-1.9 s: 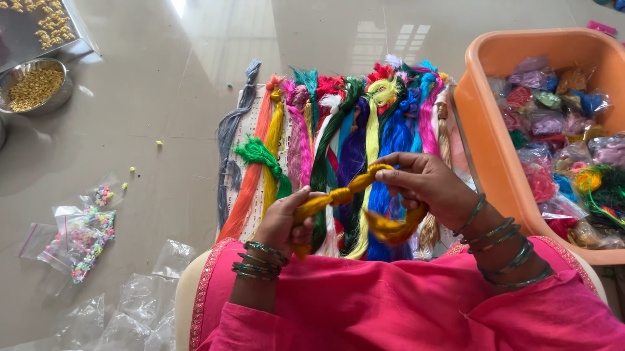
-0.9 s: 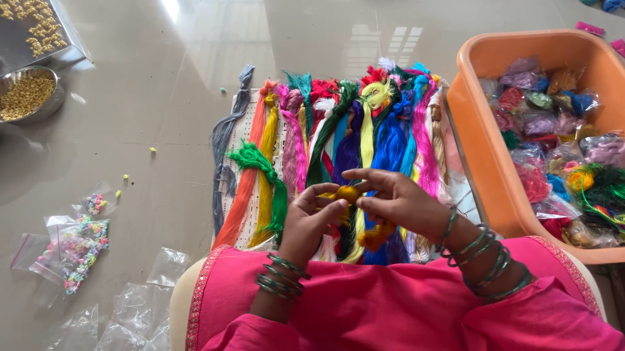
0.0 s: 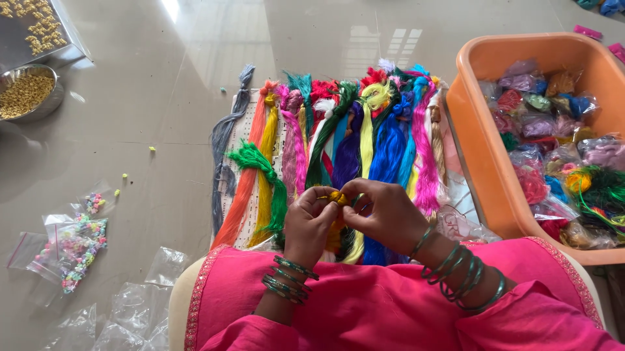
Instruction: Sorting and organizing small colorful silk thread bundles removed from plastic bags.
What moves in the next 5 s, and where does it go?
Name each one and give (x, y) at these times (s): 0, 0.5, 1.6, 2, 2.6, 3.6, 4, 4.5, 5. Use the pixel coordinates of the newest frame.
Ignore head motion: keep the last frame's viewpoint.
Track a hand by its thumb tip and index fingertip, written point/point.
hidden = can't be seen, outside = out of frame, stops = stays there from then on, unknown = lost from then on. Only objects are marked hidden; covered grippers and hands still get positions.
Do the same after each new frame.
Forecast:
golden yellow silk thread bundle: (337, 207) (333, 214) (337, 206) (343, 209) (339, 208) (329, 205) (344, 187) (328, 198) (339, 188)
left hand: (336, 201)/(337, 194) (331, 205)/(329, 206) (318, 198)/(322, 204) (334, 205)/(339, 210) (323, 197)/(334, 198) (323, 203)/(329, 205) (328, 193)/(336, 195) (309, 187)/(324, 201) (287, 184)/(303, 197)
right hand: (344, 210)/(342, 198) (341, 216)/(338, 200) (350, 204)/(349, 192) (353, 203)/(349, 195) (358, 199)/(351, 201) (335, 223)/(348, 210) (369, 182)/(381, 190) (365, 210)/(363, 204) (382, 181)/(373, 172)

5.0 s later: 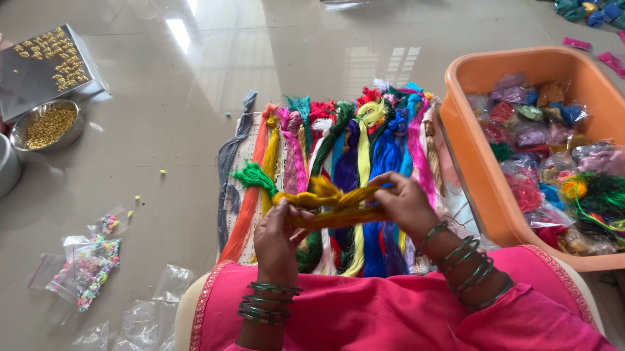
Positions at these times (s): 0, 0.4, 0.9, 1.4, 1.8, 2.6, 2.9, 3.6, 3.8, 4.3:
golden yellow silk thread bundle: (332, 205) (324, 229) (321, 214) (353, 163) (326, 169) (368, 200) (352, 221) (391, 213) (406, 221) (400, 185)
left hand: (281, 203)/(297, 215) (257, 204)/(272, 209) (253, 211)/(265, 212) (301, 226)/(304, 227) (336, 233)/(300, 209) (271, 228)/(283, 227) (248, 224)/(265, 219) (279, 244)/(282, 213) (298, 247)/(300, 221) (329, 262)/(288, 212)
right hand: (373, 196)/(365, 187) (375, 183)/(364, 179) (384, 209)/(374, 206) (359, 129)/(343, 134) (354, 122)/(336, 123) (483, 157)/(471, 154) (453, 211)/(444, 207) (496, 182)/(484, 177) (492, 161)/(479, 154) (424, 139)/(401, 124)

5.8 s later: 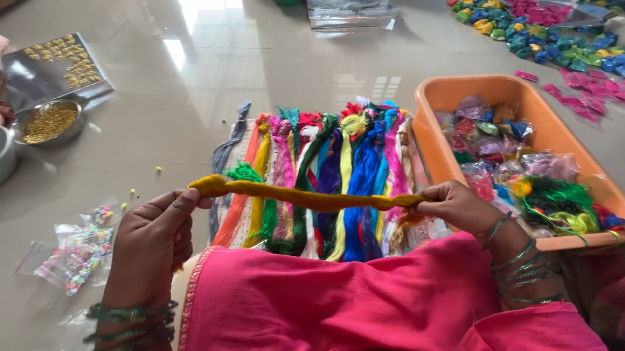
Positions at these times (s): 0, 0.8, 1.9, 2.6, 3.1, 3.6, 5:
golden yellow silk thread bundle: (311, 200) (327, 221) (349, 207) (358, 199) (355, 208) (310, 215) (239, 244)
left hand: (188, 193)/(210, 204) (310, 224)/(314, 224) (284, 211)/(304, 181) (229, 202)/(272, 192) (304, 213)/(332, 221) (247, 183)/(268, 177) (84, 228)/(99, 218)
right hand: (416, 209)/(402, 205) (338, 239)/(316, 209) (361, 201)/(352, 188) (373, 196)/(363, 183) (356, 202)/(349, 188) (345, 254)/(338, 238) (365, 221)/(353, 230)

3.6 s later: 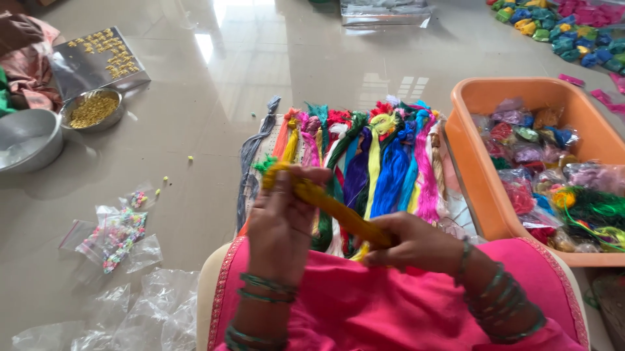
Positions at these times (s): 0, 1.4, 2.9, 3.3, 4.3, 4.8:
golden yellow silk thread bundle: (337, 210) (265, 234) (272, 233) (260, 242) (320, 223) (352, 187)
left hand: (277, 174)/(299, 169) (123, 209)/(137, 201) (186, 183)/(215, 173) (149, 214)/(165, 203) (304, 194)/(320, 187) (319, 161)/(331, 150)
right hand: (369, 250)/(362, 235) (390, 219)/(377, 227) (328, 286)/(328, 278) (357, 258)/(341, 236) (330, 257)/(313, 202) (357, 189)/(347, 177)

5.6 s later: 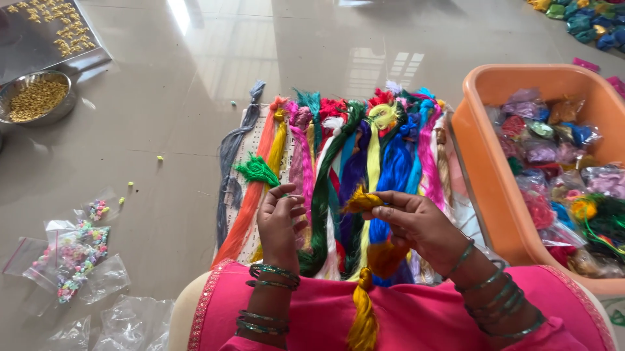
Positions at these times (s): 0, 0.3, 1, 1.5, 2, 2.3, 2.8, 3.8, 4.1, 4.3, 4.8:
left hand: (291, 199)/(293, 186) (330, 219)/(333, 180) (334, 215)/(337, 209) (333, 214)/(338, 210) (350, 242)/(347, 244) (351, 211)/(360, 206) (333, 204)/(346, 194) (297, 205)/(298, 202) (356, 229)/(364, 237) (357, 216)/(367, 221) (346, 206)/(352, 210)
right hand: (380, 208)/(367, 199) (373, 219)/(358, 214) (369, 224)/(369, 223) (366, 222)/(360, 214) (385, 202)/(378, 194) (374, 212)/(367, 201) (367, 221)/(361, 211) (370, 217)/(366, 206) (371, 214)/(367, 203) (366, 218)/(361, 207) (355, 220)/(351, 203)

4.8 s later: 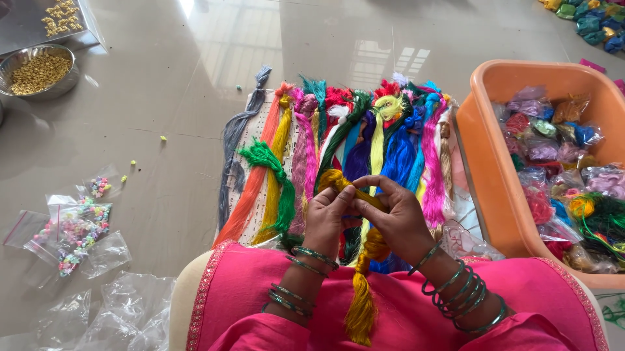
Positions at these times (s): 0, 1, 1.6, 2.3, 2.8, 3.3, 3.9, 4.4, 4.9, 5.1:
golden yellow silk thread bundle: (374, 239) (340, 200) (349, 217) (356, 196) (359, 198) (358, 197) (363, 202) (356, 205) (352, 202) (354, 197)
left hand: (349, 188)/(354, 193) (246, 167)/(264, 167) (326, 177)/(340, 178) (357, 201)/(357, 198) (351, 197)/(349, 210) (351, 198)/(358, 205) (358, 200)/(363, 197) (352, 199)/(351, 191) (344, 194)/(339, 186) (356, 198)/(350, 189)
right hand: (359, 201)/(355, 185) (394, 202)/(382, 192) (383, 188)/(363, 187) (377, 207)/(372, 182) (388, 190)/(374, 188) (391, 192)/(381, 188) (395, 194)/(386, 197) (387, 202)/(380, 206) (374, 202)/(377, 196) (370, 204)/(374, 198)

